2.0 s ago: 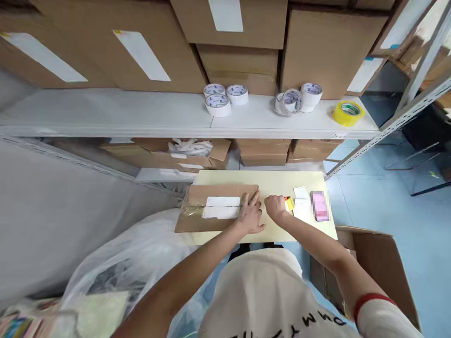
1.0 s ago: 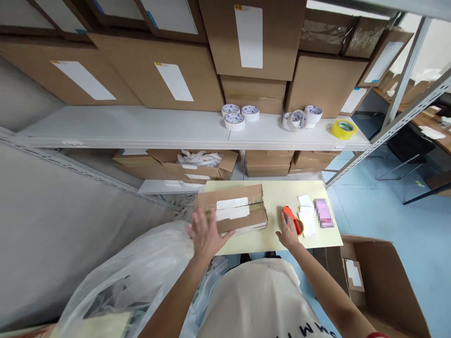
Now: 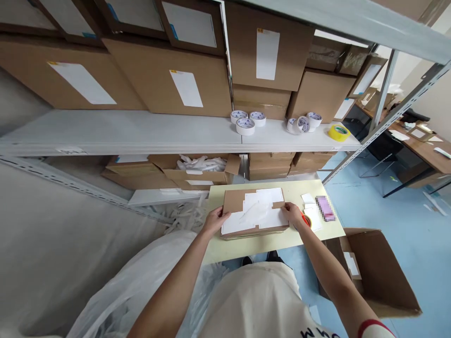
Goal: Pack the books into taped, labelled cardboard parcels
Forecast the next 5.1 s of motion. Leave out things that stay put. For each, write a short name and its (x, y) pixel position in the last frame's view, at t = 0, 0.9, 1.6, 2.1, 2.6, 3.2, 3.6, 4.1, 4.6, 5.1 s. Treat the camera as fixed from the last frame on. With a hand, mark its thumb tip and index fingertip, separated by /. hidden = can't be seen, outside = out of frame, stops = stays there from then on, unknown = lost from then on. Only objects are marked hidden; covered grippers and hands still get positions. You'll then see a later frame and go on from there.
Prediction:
flat cardboard parcel: (254, 212) (261, 203) (283, 206) (283, 208) (286, 205) (275, 208) (271, 208) (260, 208) (261, 215) (261, 216)
orange and blue tape dispenser: (305, 220) (303, 214) (312, 221) (304, 245) (305, 236) (295, 241) (294, 240) (297, 218) (288, 195) (299, 247)
left hand: (232, 212)/(229, 208) (291, 203)/(290, 196) (300, 212)/(298, 212) (296, 213)/(289, 215) (300, 220)/(296, 220) (283, 214)/(277, 219) (282, 220)/(276, 214) (272, 206)/(269, 196) (272, 197)/(268, 184) (275, 194)/(270, 182)
right hand: (283, 207)/(281, 207) (296, 224)/(296, 223) (311, 227)/(305, 236) (308, 248)/(303, 260) (309, 240)/(304, 252) (295, 241)/(293, 256) (295, 241)/(289, 255) (297, 220)/(288, 228) (290, 205)/(285, 195) (303, 256)/(296, 237)

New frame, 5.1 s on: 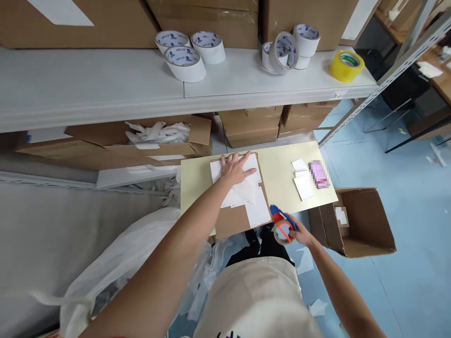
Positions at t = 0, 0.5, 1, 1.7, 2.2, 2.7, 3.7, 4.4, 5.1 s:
flat cardboard parcel: (240, 194) (231, 180) (224, 177) (225, 177) (241, 166) (242, 166) (217, 177) stops
orange and blue tape dispenser: (283, 225) (275, 193) (269, 165) (266, 217) (270, 156) (272, 185) hidden (271, 194) (264, 188)
left hand: (255, 168)/(249, 152) (221, 156)/(200, 151) (233, 173)/(222, 156) (234, 172)/(224, 156) (239, 185)/(231, 162) (240, 183)/(231, 161) (242, 196)/(232, 168) (242, 195)/(233, 168) (256, 205)/(253, 194)

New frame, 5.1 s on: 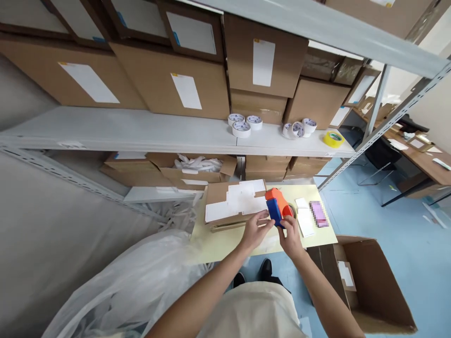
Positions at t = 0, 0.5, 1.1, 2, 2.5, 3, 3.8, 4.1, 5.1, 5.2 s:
flat cardboard parcel: (236, 203) (236, 203) (236, 203) (235, 203) (260, 233) (258, 222) (255, 204) stops
orange and blue tape dispenser: (278, 207) (273, 192) (273, 136) stops
white shipping label: (306, 223) (306, 223) (306, 223) (306, 223) (306, 223) (306, 223) (306, 223) (304, 220) (310, 215) (311, 214)
left hand: (272, 219)/(268, 213) (271, 192)/(265, 192) (273, 136)/(270, 137) (213, 219)/(214, 222) (226, 234)/(224, 244) (235, 232)/(229, 221) (234, 215)/(230, 206) (268, 232)/(272, 225) (303, 223)/(305, 219) (305, 221)/(308, 220)
right hand: (281, 228)/(278, 220) (276, 215)/(284, 197) (275, 148)/(278, 139) (263, 221)/(263, 205) (291, 228)/(289, 231) (287, 224)/(289, 213) (283, 211)/(287, 204) (299, 233)/(300, 219) (308, 222)/(307, 225) (309, 220)/(308, 224)

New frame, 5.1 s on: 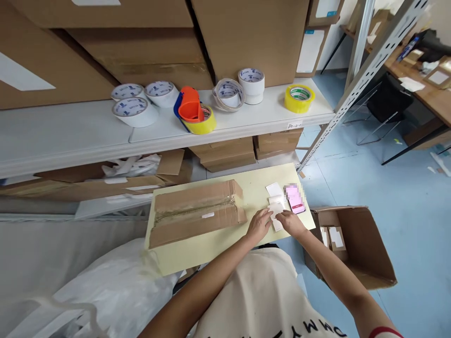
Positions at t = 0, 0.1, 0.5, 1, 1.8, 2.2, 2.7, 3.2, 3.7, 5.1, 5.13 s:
white shipping label: (277, 212) (277, 212) (277, 212) (274, 208) (263, 215) (266, 212) (258, 200) (254, 217) (186, 245) (103, 313) (102, 311)
left hand: (269, 221)/(274, 215) (271, 219)/(276, 217) (272, 215)/(273, 206) (270, 203)/(270, 199) (270, 210)/(268, 218) (271, 208)/(270, 214) (259, 190)/(260, 195) (250, 206)/(250, 203) (193, 261)/(201, 251) (135, 316)/(154, 311) (137, 315)/(155, 311)
right hand: (278, 218)/(277, 222) (277, 217)/(277, 221) (281, 212)/(279, 216) (275, 221)/(280, 205) (268, 215)/(267, 215) (271, 212)/(270, 213) (283, 213)/(281, 215) (262, 212)/(269, 199) (200, 265)/(193, 266) (149, 309)/(155, 300) (149, 310)/(155, 301)

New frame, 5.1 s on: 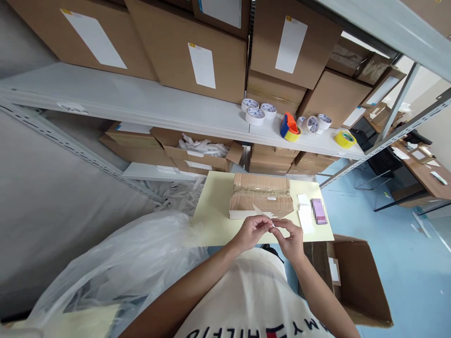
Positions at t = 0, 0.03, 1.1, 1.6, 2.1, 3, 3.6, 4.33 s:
white shipping label: (265, 213) (263, 212) (252, 202) (285, 196) (285, 209) (272, 205) (266, 200) (261, 194)
label backing paper: hidden hidden (262, 217) (203, 186) hidden hidden hidden hidden
left hand: (275, 223)/(272, 231) (275, 223)/(271, 232) (254, 217)/(248, 222) (197, 188)/(194, 189) (211, 167)/(202, 160) (258, 202)/(254, 209) (251, 197)/(247, 207) (249, 191)/(247, 197)
right hand: (271, 228)/(270, 226) (271, 228)/(270, 226) (273, 211)/(271, 219) (298, 206)/(294, 213) (298, 214)/(293, 220) (294, 219)/(296, 212) (278, 198)/(276, 200) (271, 188)/(270, 193)

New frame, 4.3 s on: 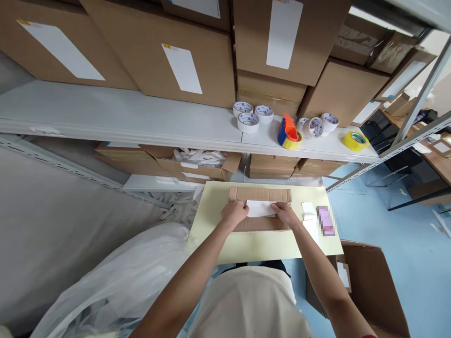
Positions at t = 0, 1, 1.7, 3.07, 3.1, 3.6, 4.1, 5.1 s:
flat cardboard parcel: (259, 208) (261, 209) (259, 214) (352, 251) (361, 256) (411, 306) (383, 286) hidden
white shipping label: (261, 208) (261, 210) (262, 209) (351, 255) (360, 258) (406, 304) (384, 287) hidden
left hand: (246, 207)/(244, 214) (252, 227)/(259, 210) (231, 214)/(223, 200) (342, 235)/(326, 213) (350, 239)/(333, 216) (404, 282)/(394, 261) (361, 278)/(351, 261) (256, 260)/(248, 251)
right hand: (271, 203)/(270, 208) (261, 228)/(262, 211) (286, 224)/(294, 213) (395, 285)/(389, 270) (404, 291)/(399, 276) unknown

